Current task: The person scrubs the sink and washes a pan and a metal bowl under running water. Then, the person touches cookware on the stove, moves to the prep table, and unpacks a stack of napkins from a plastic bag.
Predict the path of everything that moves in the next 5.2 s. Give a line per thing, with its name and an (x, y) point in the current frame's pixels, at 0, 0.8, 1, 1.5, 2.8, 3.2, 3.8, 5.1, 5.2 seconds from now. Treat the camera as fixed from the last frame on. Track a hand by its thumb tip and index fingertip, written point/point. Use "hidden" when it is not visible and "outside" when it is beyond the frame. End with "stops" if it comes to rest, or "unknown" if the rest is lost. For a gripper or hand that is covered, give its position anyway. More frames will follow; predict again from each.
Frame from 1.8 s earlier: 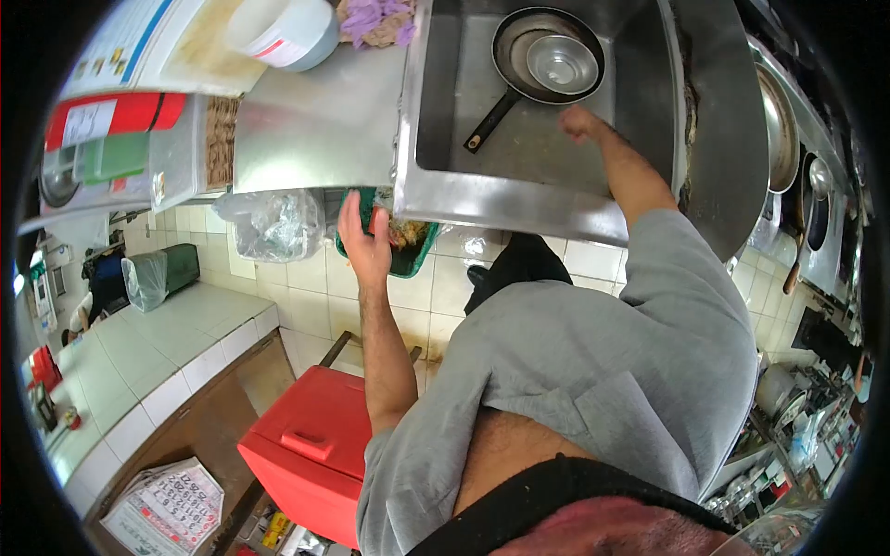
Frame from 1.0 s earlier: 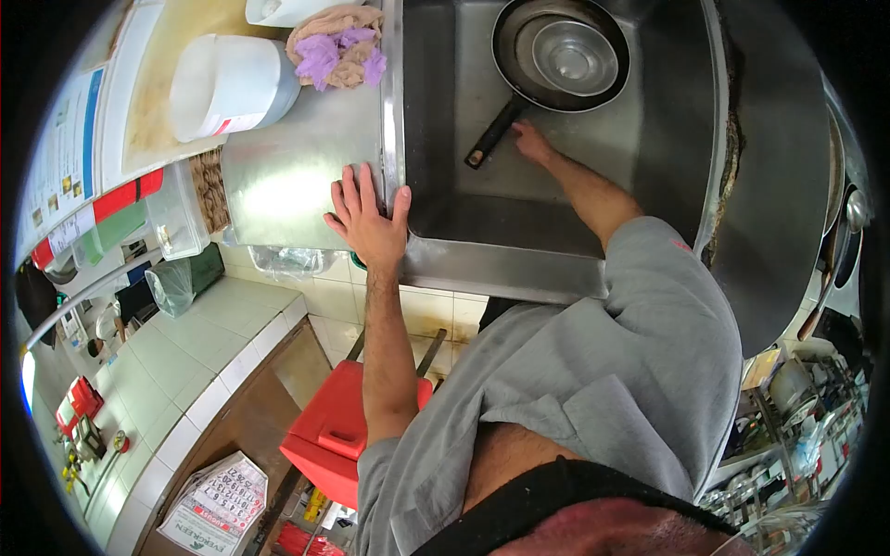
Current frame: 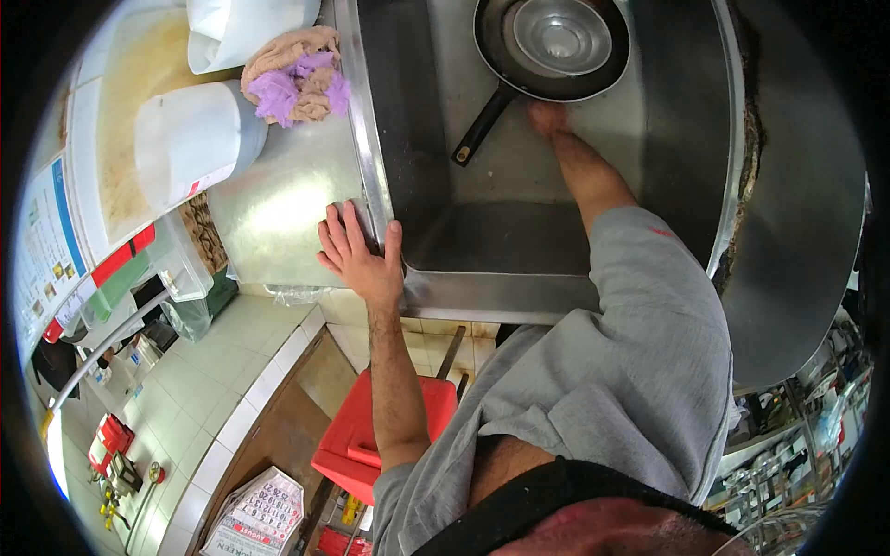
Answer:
right hand: (530, 98)/(533, 92) (533, 108)/(535, 105) (532, 105)/(530, 99) (533, 186)/(536, 187) (687, 307)/(694, 304) (668, 353)/(704, 341) (589, 375)/(593, 375) (684, 411)/(683, 409) (690, 399)/(689, 399)

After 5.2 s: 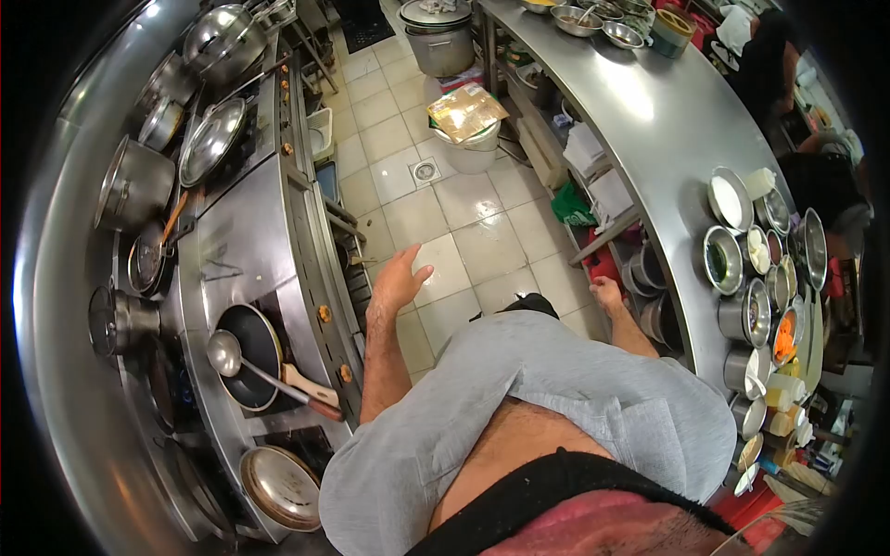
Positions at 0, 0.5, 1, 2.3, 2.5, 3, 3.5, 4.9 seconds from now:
left hand: (429, 267)/(415, 244) (402, 195)/(388, 185) (375, 161)/(364, 159) (205, 127)/(204, 130) (176, 136)/(175, 140) (219, 106)/(219, 108) (220, 104)/(220, 106) (252, 58)/(250, 59)
right hand: (590, 284)/(592, 275) (559, 209)/(558, 206) (487, 135)/(486, 135) (379, 76)/(379, 79) (372, 76)/(373, 78) (378, 96)/(381, 96) (361, 98)/(364, 100) (347, 65)/(355, 63)

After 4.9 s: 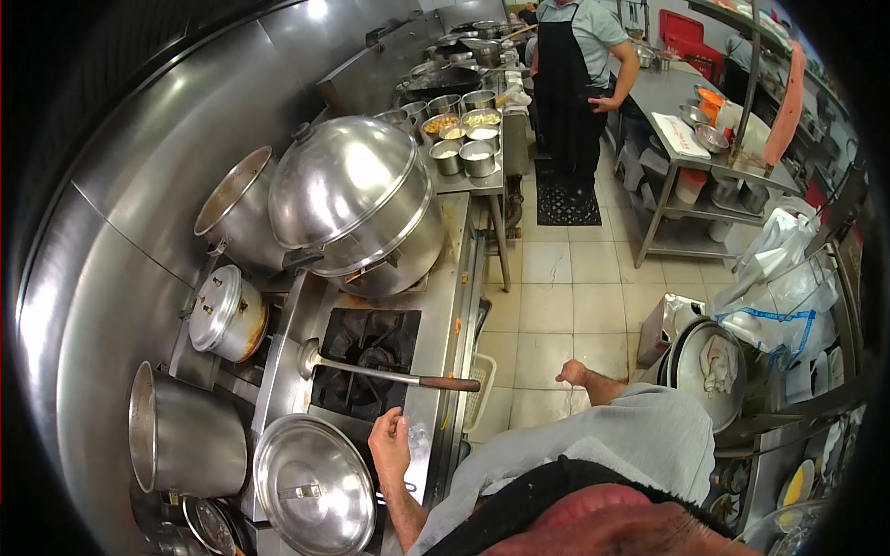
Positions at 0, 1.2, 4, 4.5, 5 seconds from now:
left hand: (403, 418)/(398, 409) (408, 436)/(402, 422) unknown
right hand: (553, 376)/(564, 376) (575, 411)/(573, 402) unknown

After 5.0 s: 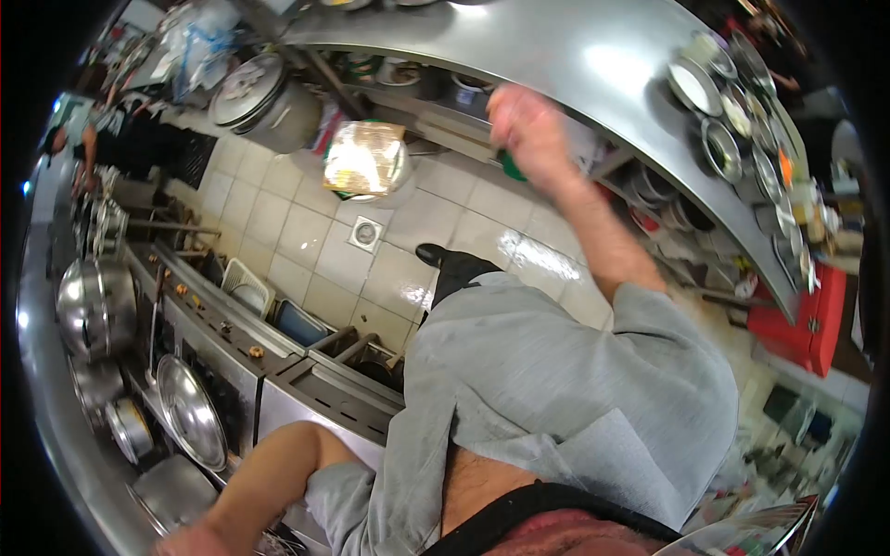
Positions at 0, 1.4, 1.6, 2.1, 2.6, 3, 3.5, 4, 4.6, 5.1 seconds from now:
clear plastic bag with pink print: hidden (531, 68) (531, 68) (533, 58) (533, 55) (522, 99) (470, 209) (491, 188) (539, 222) (450, 252)
right hand: (498, 106)/(488, 102) (597, 140)/(604, 127) (591, 114)/(599, 105) (529, 43)/(529, 36) (539, 49)/(539, 43) (535, 91)/(536, 85) (509, 185)/(502, 175) (551, 159)/(537, 124) (547, 202)/(525, 176) (591, 203)/(583, 194)

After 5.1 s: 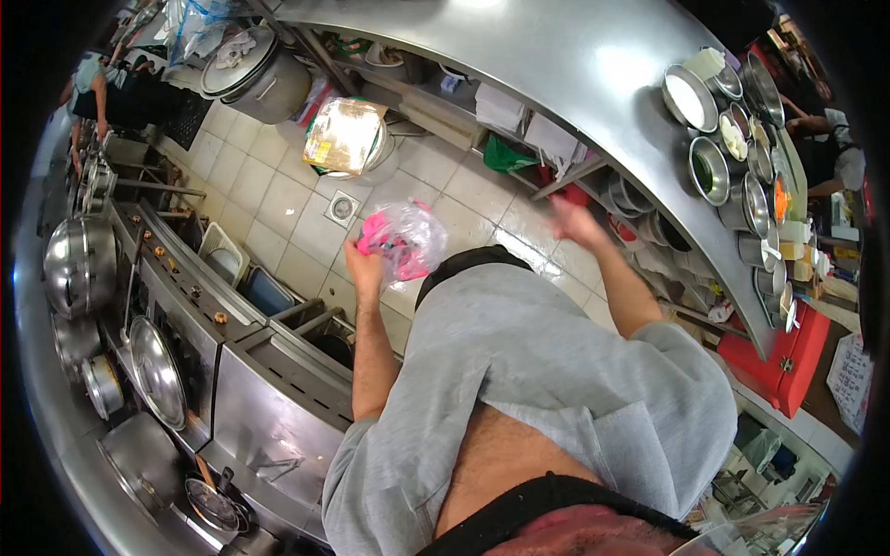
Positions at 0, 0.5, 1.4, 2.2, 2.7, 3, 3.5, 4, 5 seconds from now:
clear plastic bag with pink print: (402, 240) (377, 265) (356, 253) (422, 18) outside stops
stack of white napkins: (552, 142) (552, 142) hidden (504, 145) (502, 142) (466, 124) (471, 101) (469, 97) (494, 82)
left hand: (375, 246)/(360, 236) (356, 262)/(349, 262) (335, 260)/(327, 262) (389, 35)/(389, 29) (428, 67)/(447, 77) (439, 82)/(448, 84) (431, 66)/(435, 62) (456, 82)/(442, 69) (433, 39)/(433, 19)
right hand: (555, 206)/(550, 195) (522, 148)/(533, 146) (526, 103)/(538, 102) (516, 121)/(520, 122) (522, 127)/(522, 117) (481, 108)/(491, 91) (485, 82)/(498, 79) (463, 90)/(496, 81) (472, 72)/(483, 63)

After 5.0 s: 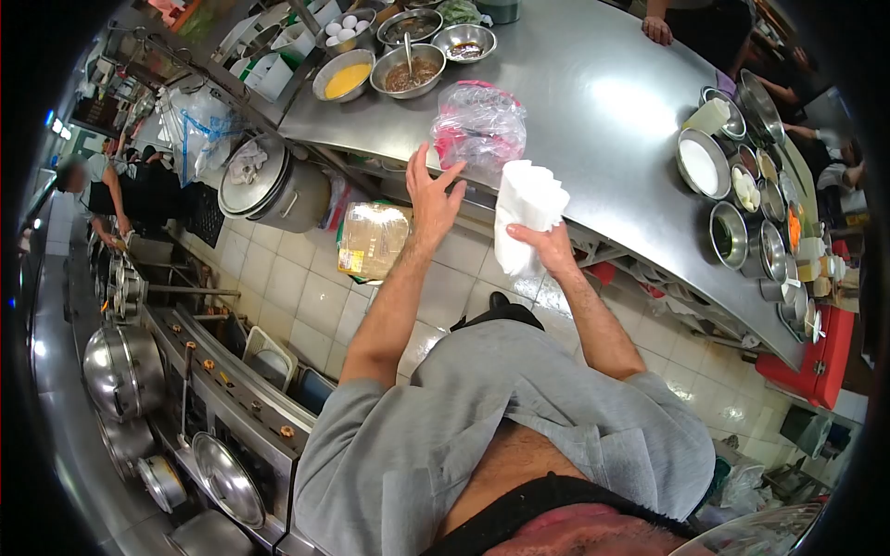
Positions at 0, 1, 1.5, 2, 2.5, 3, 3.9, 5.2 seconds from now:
clear plastic bag with pink print: (478, 126) (489, 116) (536, 165) (562, 200) (603, 174) (598, 153) stops
stack of white napkins: (527, 213) (516, 165) (545, 144) (522, 142) (551, 117) (557, 108) stops
left hand: (462, 181)/(459, 159) (470, 182)/(472, 170) (521, 245)/(526, 238) (573, 180)/(567, 152) (516, 98)/(514, 92) (515, 107)/(529, 117) stops
right hand: (512, 227)/(517, 204) (514, 162)/(505, 155) (555, 141)/(547, 132) (523, 171)/(532, 153) (551, 135)/(560, 110) (561, 111)/(567, 88) (586, 116)/(582, 109) (577, 114)/(578, 100)

